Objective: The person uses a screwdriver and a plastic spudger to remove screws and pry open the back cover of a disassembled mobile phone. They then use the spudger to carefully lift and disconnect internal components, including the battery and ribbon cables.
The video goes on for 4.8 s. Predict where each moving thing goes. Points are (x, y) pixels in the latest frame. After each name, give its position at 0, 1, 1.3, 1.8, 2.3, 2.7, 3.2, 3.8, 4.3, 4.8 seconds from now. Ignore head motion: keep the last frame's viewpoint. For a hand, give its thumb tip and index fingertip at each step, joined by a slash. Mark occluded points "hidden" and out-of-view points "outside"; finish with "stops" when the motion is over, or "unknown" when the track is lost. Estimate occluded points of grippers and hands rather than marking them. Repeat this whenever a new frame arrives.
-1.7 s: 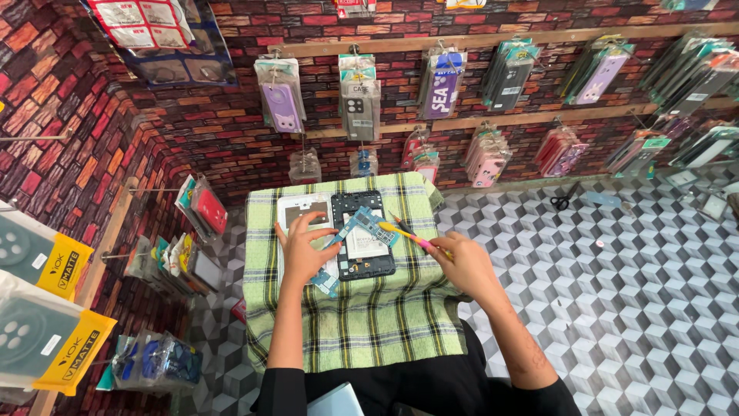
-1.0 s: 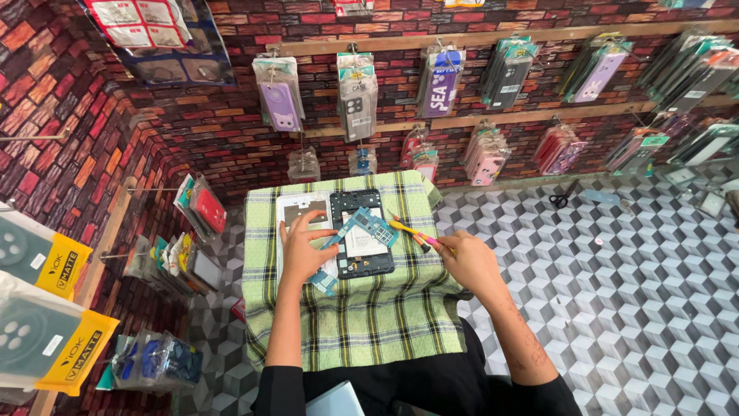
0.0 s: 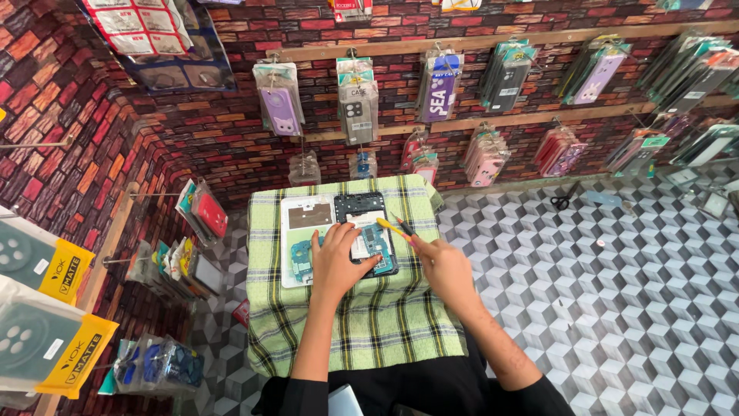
yellow and pink toothbrush: (409, 239) (398, 245) (379, 256) (381, 251) (381, 257) (381, 252) (389, 247) (385, 250) (377, 250) (373, 256)
left hand: (380, 259)/(358, 232) (383, 260)/(348, 235) (379, 256)/(334, 222) (382, 261)/(336, 224) (384, 272)/(338, 221) (385, 271)/(339, 222) (387, 273)/(339, 222) (386, 274)/(337, 223) (385, 272)/(340, 231) (384, 266)/(341, 232)
right hand: (419, 251)/(413, 236) (411, 260)/(402, 242) (393, 272)/(385, 255) (396, 267)/(387, 250) (396, 270)/(387, 256) (396, 269)/(387, 251) (402, 262)/(393, 245) (398, 264)/(391, 248) (394, 270)/(384, 252) (390, 274)/(380, 258)

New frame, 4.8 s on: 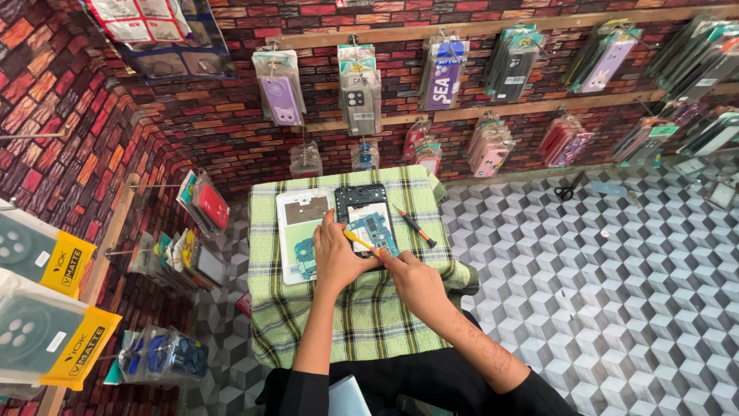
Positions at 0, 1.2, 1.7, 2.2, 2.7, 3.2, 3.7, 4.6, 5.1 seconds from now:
yellow and pink toothbrush: (374, 250) (394, 237) (387, 240) (408, 233) (396, 242) (408, 237) (405, 245) (408, 243) (414, 246)
right hand: (391, 267)/(382, 252) (410, 257)/(399, 237) (404, 258)/(394, 239) (416, 247)/(413, 234) (410, 259)/(401, 241) (415, 250)/(411, 237) (415, 257)/(410, 246) (416, 255)/(412, 240) (423, 257)/(420, 248)

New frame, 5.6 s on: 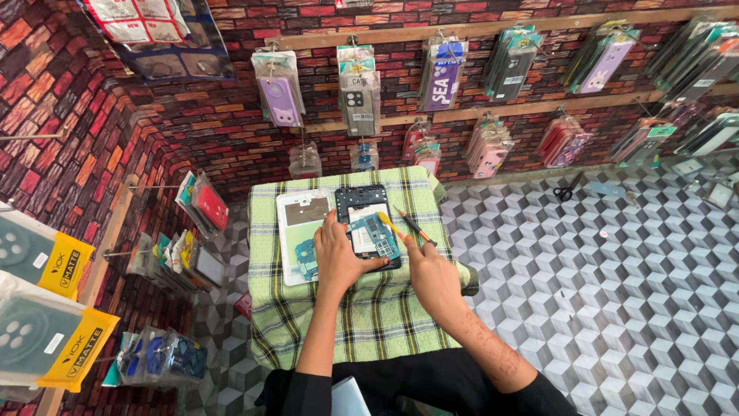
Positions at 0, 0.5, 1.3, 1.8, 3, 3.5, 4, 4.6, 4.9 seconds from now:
yellow and pink toothbrush: (405, 238) (399, 240) (398, 234) (391, 249) (396, 251) (407, 240) (389, 248) (389, 242) (390, 249)
right hand: (416, 257)/(411, 237) (411, 258)/(405, 239) (411, 256)/(405, 236) (408, 269)/(398, 246) (415, 272)/(402, 246) (418, 259)/(412, 239) (404, 267)/(394, 245) (406, 261)/(395, 242) (405, 265)/(395, 249)

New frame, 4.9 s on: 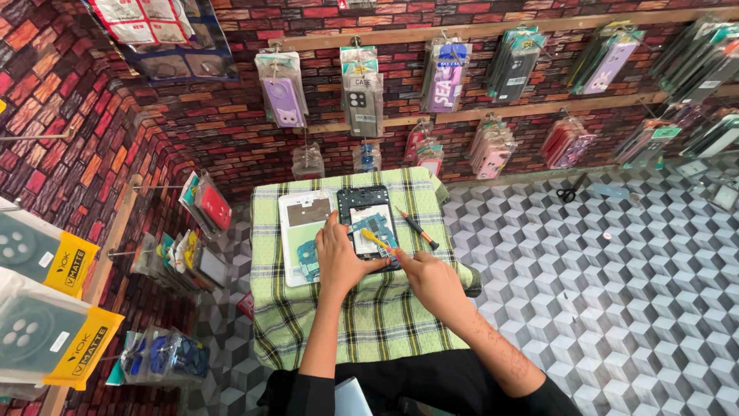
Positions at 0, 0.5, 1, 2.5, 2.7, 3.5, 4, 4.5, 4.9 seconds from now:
yellow and pink toothbrush: (391, 250) (409, 243) (412, 239) (411, 243) (415, 237) (426, 239) (425, 241) (425, 239) (432, 250)
right hand: (407, 266)/(397, 250) (426, 258)/(417, 243) (433, 254)/(421, 238) (436, 251)/(420, 239) (439, 251)/(423, 235) (450, 245)/(434, 236) (449, 249)/(433, 237) (448, 247)/(433, 237) (451, 253)/(442, 245)

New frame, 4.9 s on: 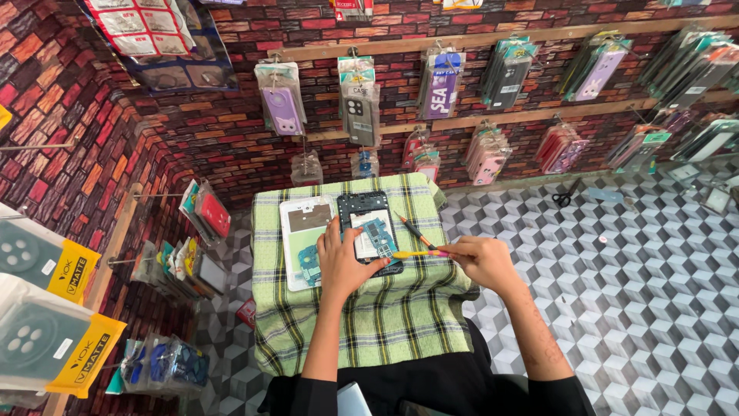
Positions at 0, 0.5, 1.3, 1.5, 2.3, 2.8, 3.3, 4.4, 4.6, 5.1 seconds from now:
yellow and pink toothbrush: (432, 253) (434, 256) (417, 263) (430, 256) (420, 258) (415, 254) (422, 262) (418, 252) stops
left hand: (388, 262)/(358, 231) (380, 258)/(359, 232) (379, 258)/(359, 232) (376, 256)/(361, 234) (367, 250)/(361, 233) stops
right hand: (451, 256)/(441, 248) (459, 259)/(442, 249) (438, 268)/(423, 257) (455, 260)/(437, 249) (446, 263)/(427, 252) (445, 261)/(422, 249) (448, 265)/(428, 255) (440, 255)/(427, 248) stops

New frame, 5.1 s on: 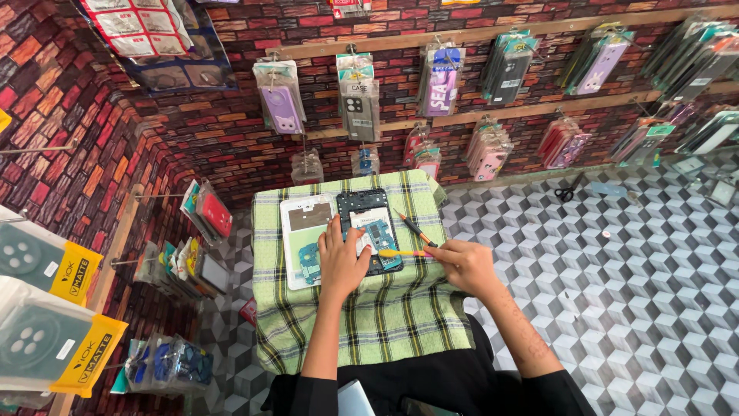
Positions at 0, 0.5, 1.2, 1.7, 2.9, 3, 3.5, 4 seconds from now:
yellow and pink toothbrush: (418, 253) (425, 254) (426, 256) (443, 232) (444, 233) (447, 231) (449, 220) (403, 211)
blue circuit board: (351, 236) (351, 236) (351, 236) (348, 237) (373, 217) (374, 213) (368, 220) (369, 221)
left hand: (367, 247)/(360, 233) (374, 248)/(360, 234) (374, 248)/(361, 234) (356, 235)/(352, 224) (368, 214)/(364, 209) (369, 211)/(364, 206) (362, 223)/(356, 208) (362, 244)/(359, 217)
right hand: (443, 257)/(428, 249) (452, 257)/(434, 248) (454, 260)/(432, 250) (455, 246)/(451, 231) (457, 248)/(459, 238) (458, 248)/(462, 238) (460, 234)/(460, 227) (418, 222)/(414, 216)

